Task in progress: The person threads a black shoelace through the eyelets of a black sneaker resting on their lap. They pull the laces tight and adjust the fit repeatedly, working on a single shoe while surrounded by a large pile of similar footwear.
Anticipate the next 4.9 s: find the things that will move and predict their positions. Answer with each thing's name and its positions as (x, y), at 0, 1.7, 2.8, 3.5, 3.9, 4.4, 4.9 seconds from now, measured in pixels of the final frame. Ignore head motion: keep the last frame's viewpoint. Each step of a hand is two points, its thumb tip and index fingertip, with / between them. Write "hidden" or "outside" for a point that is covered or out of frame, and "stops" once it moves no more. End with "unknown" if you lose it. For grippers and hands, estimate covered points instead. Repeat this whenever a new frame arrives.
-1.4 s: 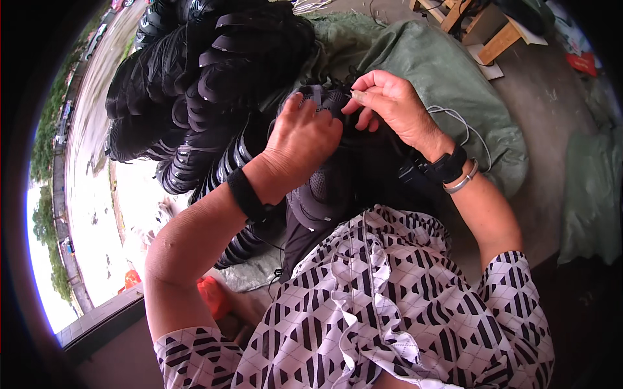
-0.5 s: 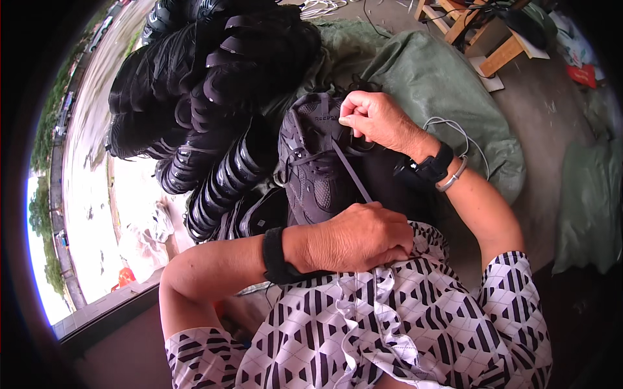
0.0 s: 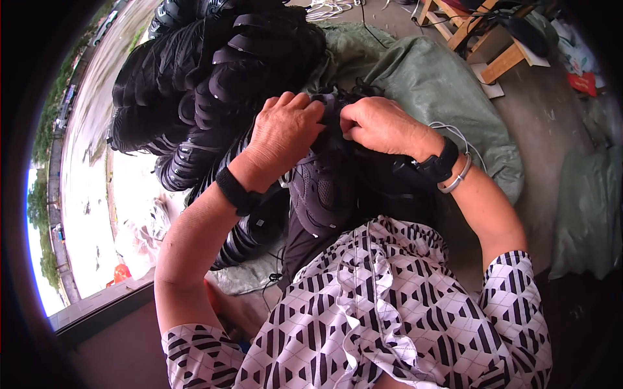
black shoelace: (321, 156) (337, 144) (335, 148) (333, 155) (333, 145) stops
left hand: (315, 127)/(315, 117) (321, 148)/(321, 135) (317, 146)/(326, 136) (314, 146)/(303, 160) (147, 134)/(164, 122) (120, 148)/(127, 136) (285, 154)/(292, 135)
right hand: (351, 130)/(350, 128) (349, 142)/(354, 138) (341, 134)/(345, 134) (354, 164)/(368, 162) (375, 179)/(380, 184) (512, 106)/(510, 129) (458, 116)/(447, 117)

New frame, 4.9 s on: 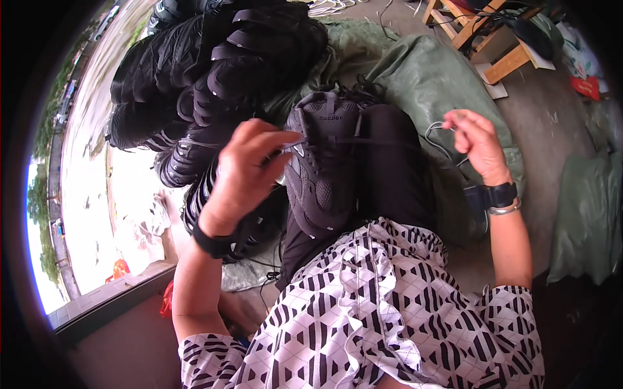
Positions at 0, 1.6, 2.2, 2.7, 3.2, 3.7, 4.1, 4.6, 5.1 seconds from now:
left hand: (283, 152)/(290, 132) (296, 154)/(286, 146) (296, 152)/(286, 149) (220, 112)/(226, 110) (225, 145)/(230, 141) (254, 134)/(257, 119) (287, 146)/(289, 163) (291, 148)/(291, 157) (293, 147)/(291, 165)
right hand: (462, 117)/(451, 117) (393, 114)/(392, 109) (365, 160)/(366, 154) (359, 149)/(355, 141) (382, 160)/(388, 160) (386, 116)/(380, 95) (366, 145)/(367, 143) (373, 134)/(367, 135) (363, 136)/(368, 138)

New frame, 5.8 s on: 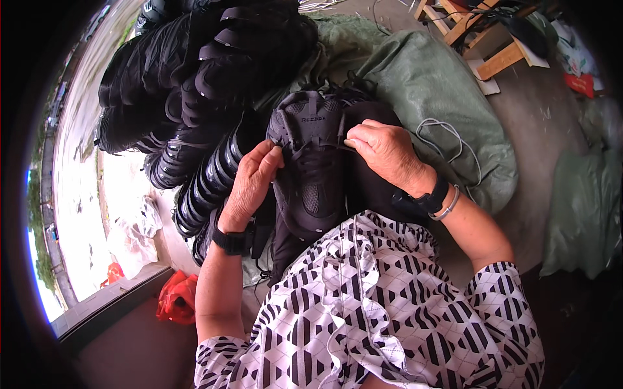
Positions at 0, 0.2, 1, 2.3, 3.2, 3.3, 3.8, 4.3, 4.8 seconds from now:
black shoelace: (311, 150) (310, 150) (303, 148) (321, 135) (342, 134) (341, 135) (363, 102) (351, 133) (296, 148)
left hand: (278, 148)/(278, 166) (279, 149)/(279, 167) (285, 142)/(292, 124) (311, 115)/(314, 111) (335, 140)/(335, 136) (336, 142)/(332, 136) (339, 153)/(331, 145) (283, 146)/(289, 129) (278, 143)/(282, 130)
right hand: (350, 139)/(357, 142) (348, 139)/(354, 140) (351, 138)/(348, 137) (348, 140)/(351, 138) (352, 135)/(355, 136) (349, 130)/(354, 130) outside unknown

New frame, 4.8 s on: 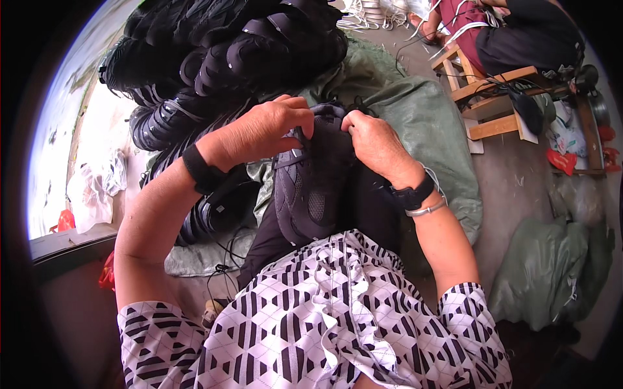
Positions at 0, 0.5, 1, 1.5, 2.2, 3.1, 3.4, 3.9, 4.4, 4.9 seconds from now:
black sneaker: (313, 173) (308, 178) (312, 174) (314, 172) (311, 171) (325, 180) (322, 174) (305, 164) (313, 167) (315, 171)
black shoelace: (310, 154) (306, 152) (358, 129) (366, 131) (368, 136) (400, 158) (353, 154) (313, 146) (321, 151) (321, 154)
left hand: (295, 142)/(305, 132) (295, 152)/(296, 140) (314, 153)/(312, 144) (290, 128)/(291, 125) (306, 138)/(288, 155) (343, 104)/(347, 123) (179, 83)/(185, 85) (159, 115)/(168, 109) (282, 137)/(285, 134) (299, 138)/(288, 148)
right hand: (353, 126)/(348, 126) (317, 147)/(316, 145) (436, 108)/(427, 117) (503, 126)/(499, 124) (522, 139)/(519, 138) (597, 211)/(592, 221) (545, 197)/(540, 208) (366, 144)/(366, 144) (358, 152)/(364, 152) (360, 160)/(360, 160)

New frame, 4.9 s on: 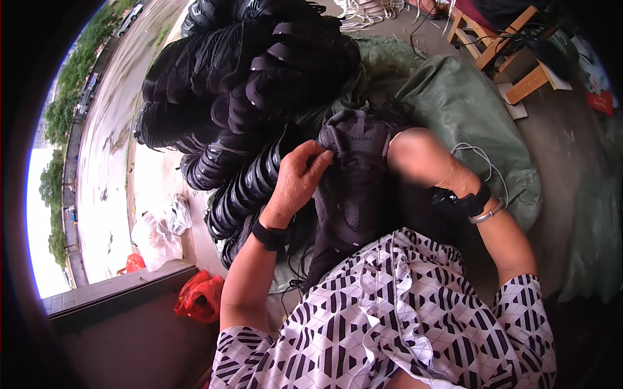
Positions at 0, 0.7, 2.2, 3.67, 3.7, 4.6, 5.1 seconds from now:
black shoelace: (355, 162) (357, 159) (381, 125) (350, 157) (351, 157) (355, 162) (348, 167)
left hand: (330, 153)/(324, 164) (328, 156)/(339, 139) (362, 133)/(367, 126) (223, 142)/(233, 142) (218, 143)/(227, 142) (324, 161)/(315, 160) (319, 144)/(316, 142)
right hand: (395, 159)/(395, 159) (393, 158)/(394, 151) (410, 115)/(395, 107) (403, 140)/(404, 145) (402, 147)/(403, 152) (390, 151)/(392, 150) (393, 147)/(387, 140)

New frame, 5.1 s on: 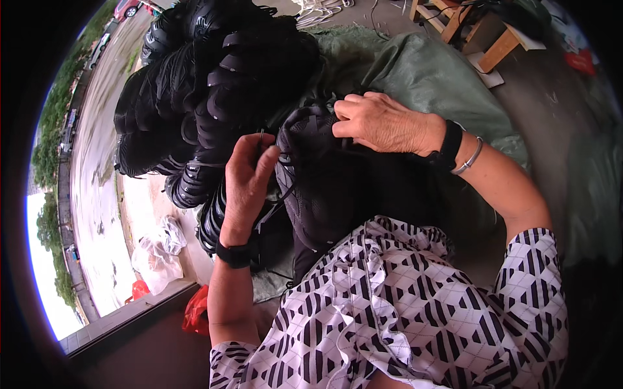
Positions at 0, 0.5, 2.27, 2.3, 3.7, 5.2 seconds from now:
black sneaker: (318, 175) (313, 177) (321, 176) (321, 177) (319, 178) (297, 189)
black shoelace: (310, 163) (295, 152) (322, 149) (324, 149) (327, 159) (285, 185)
left hand: (275, 146)/(273, 145) (197, 116)/(206, 96) (293, 153)/(294, 163) (293, 153)/(294, 163) (276, 134)/(281, 156) (253, 141)/(265, 136)
right hand: (355, 135)/(346, 129) (343, 140)/(347, 135) (324, 102)/(320, 101) (316, 88)/(312, 90) (357, 94)/(361, 91) (331, 162)/(312, 134)

